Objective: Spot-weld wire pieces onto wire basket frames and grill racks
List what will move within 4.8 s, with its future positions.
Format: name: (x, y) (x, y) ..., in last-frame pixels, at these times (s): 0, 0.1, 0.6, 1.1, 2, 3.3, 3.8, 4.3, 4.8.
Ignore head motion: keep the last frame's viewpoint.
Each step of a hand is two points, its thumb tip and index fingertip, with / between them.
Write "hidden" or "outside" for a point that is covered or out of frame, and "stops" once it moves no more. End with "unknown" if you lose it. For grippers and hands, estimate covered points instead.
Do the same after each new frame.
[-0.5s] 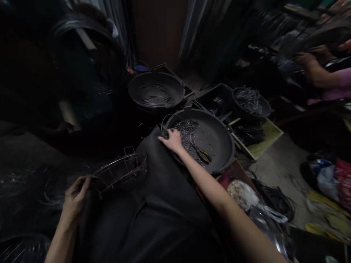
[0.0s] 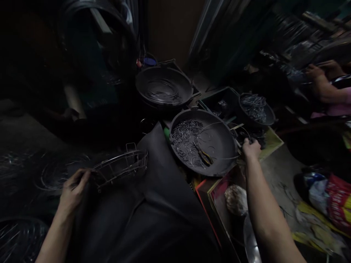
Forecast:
oval wire basket frame: (120, 167) (122, 166) (120, 169) (119, 170) (119, 168) (80, 141) (75, 136) (71, 132) (72, 130)
small bent wire piece: hidden hidden hidden hidden (152, 164) (81, 140) (75, 134) (73, 130) (72, 131)
left hand: (91, 172)/(93, 174) (93, 172)/(94, 174) (90, 171)/(96, 176) (113, 187)/(100, 163) (108, 181)/(99, 158) (79, 158)/(60, 142) (74, 151)/(55, 135) (70, 147)/(49, 130) (71, 144)/(47, 128)
right hand: (247, 133)/(246, 132) (239, 138)/(247, 133) (176, 140)/(178, 139) (193, 137)/(195, 134) (152, 165)/(157, 162) (82, 146)/(88, 147) (77, 140)/(83, 141) (75, 136)/(80, 137) (72, 137)/(77, 137)

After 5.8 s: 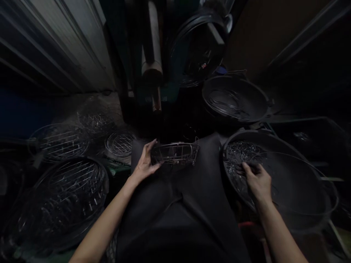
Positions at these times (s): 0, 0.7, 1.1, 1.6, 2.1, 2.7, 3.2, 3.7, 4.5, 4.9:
oval wire basket frame: (175, 153) (172, 137) (165, 131) (161, 123) (159, 116) (158, 114) (172, 150) (174, 155) (173, 135) (168, 132)
small bent wire piece: hidden (173, 132) (166, 128) (162, 121) (159, 114) (158, 112) hidden hidden hidden hidden
small bent wire piece: hidden hidden hidden hidden hidden hidden hidden hidden (230, 153) (171, 128)
left hand: (164, 163)/(157, 140) (163, 147)/(162, 128) (157, 143)/(155, 125) (153, 134)/(151, 118) (151, 127)/(149, 111) (150, 125)/(149, 109) (171, 154)/(182, 134) (162, 163)/(158, 138) (161, 143)/(163, 126) (159, 142)/(160, 125)

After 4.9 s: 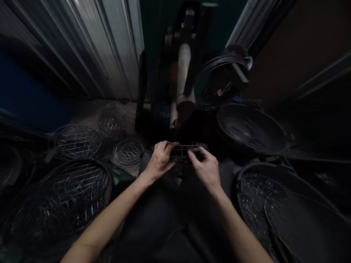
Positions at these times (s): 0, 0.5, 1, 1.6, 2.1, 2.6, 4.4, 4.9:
oval wire basket frame: (185, 153) (180, 145) (178, 139) (177, 136) (178, 136) (178, 137) (190, 174) (187, 176)
small bent wire piece: (189, 149) (182, 142) (179, 136) (179, 133) hidden hidden hidden hidden
left hand: (173, 160)/(178, 144) (169, 154)/(171, 139) (169, 149)/(170, 134) (167, 144)/(169, 130) (167, 144)/(168, 129) (166, 143)/(166, 130) (188, 186)/(185, 158) unknown
right hand: (189, 151)/(189, 154) (181, 143)/(183, 146) (179, 138)/(180, 141) (179, 135)/(179, 137) (194, 146)/(196, 146) (213, 160)/(216, 161) unknown

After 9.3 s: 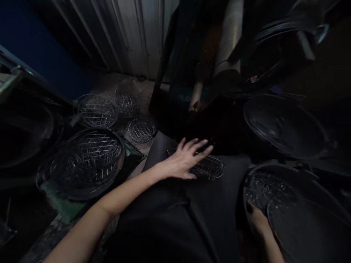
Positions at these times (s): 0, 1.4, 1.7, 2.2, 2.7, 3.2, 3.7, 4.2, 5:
oval wire basket frame: (200, 165) (193, 128) (192, 124) (194, 117) (194, 116) (195, 121) (200, 164) (195, 159) (203, 147)
small bent wire piece: hidden (199, 126) (197, 122) (199, 116) (200, 113) hidden hidden hidden hidden
left hand: (196, 174)/(209, 148) (183, 135)/(190, 120) (182, 130)/(188, 116) (183, 124)/(189, 110) (183, 121)/(190, 107) (182, 127)/(188, 112) (187, 167)/(198, 140) (179, 159)/(185, 136) (186, 149)/(192, 132)

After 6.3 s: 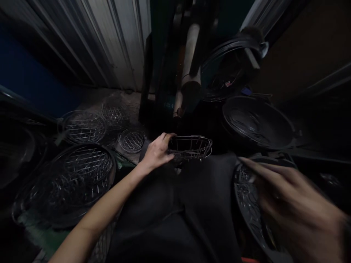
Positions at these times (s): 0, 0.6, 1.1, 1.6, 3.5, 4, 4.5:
oval wire basket frame: (188, 148) (180, 140) (178, 139) (177, 134) (194, 165) (187, 163) (187, 165)
small bent wire piece: hidden (191, 147) (187, 138) (182, 130) hidden hidden hidden
left hand: (172, 152)/(175, 135) (174, 147)/(179, 131) (171, 146)/(177, 131) (169, 141)/(173, 127) (187, 163)/(196, 147) (180, 166)/(191, 148) (173, 173)/(174, 147)

